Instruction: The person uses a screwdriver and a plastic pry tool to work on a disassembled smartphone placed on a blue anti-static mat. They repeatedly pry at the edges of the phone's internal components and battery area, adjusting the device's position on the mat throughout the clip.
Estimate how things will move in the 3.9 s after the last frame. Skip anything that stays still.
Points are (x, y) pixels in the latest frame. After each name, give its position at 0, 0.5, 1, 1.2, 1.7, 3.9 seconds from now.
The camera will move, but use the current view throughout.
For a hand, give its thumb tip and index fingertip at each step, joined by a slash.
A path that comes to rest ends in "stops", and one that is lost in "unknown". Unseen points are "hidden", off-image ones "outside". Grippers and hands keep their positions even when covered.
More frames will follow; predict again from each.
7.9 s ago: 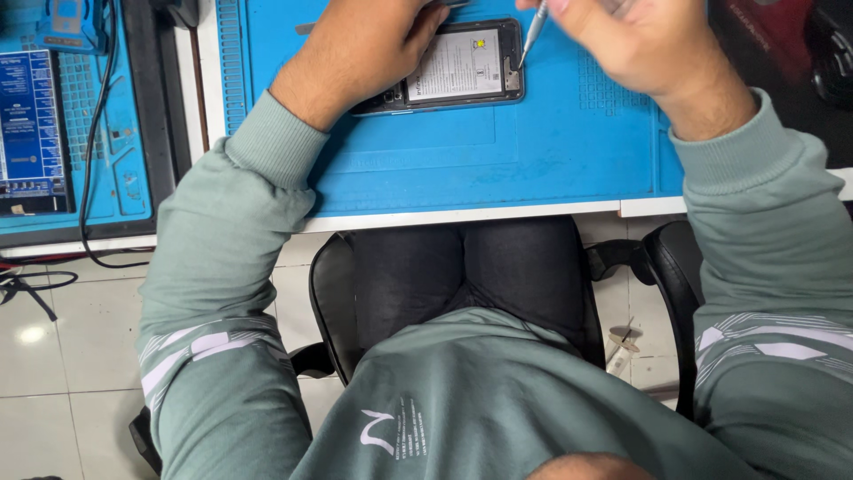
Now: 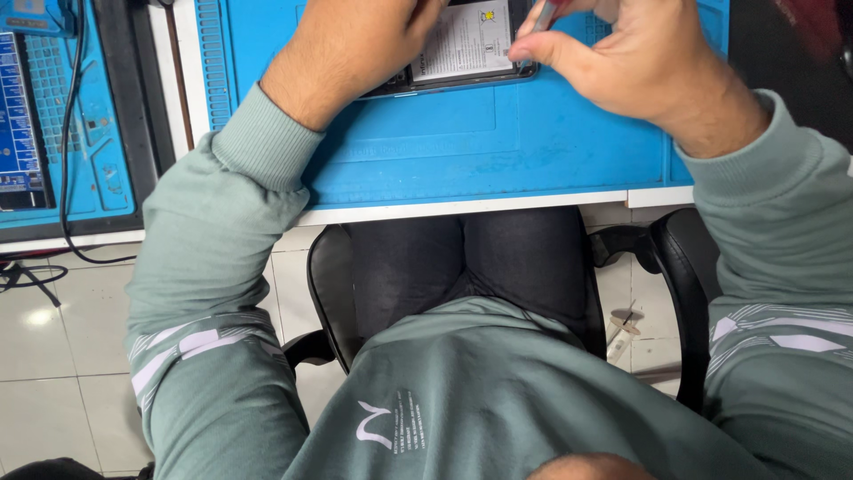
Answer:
right hand: (527, 41)/(538, 29) (547, 21)/(544, 11) (549, 21)/(541, 12) (547, 11)/outside (546, 25)/(553, 2) (558, 25)/(561, 19)

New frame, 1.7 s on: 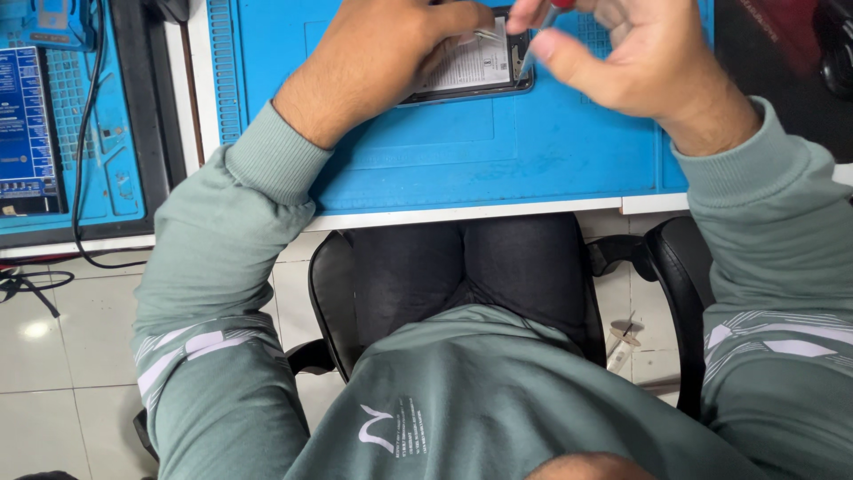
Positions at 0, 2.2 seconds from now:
left hand: (449, 41)/(477, 25) (477, 77)/(485, 67)
right hand: (546, 40)/(552, 19) (557, 41)/(560, 35)

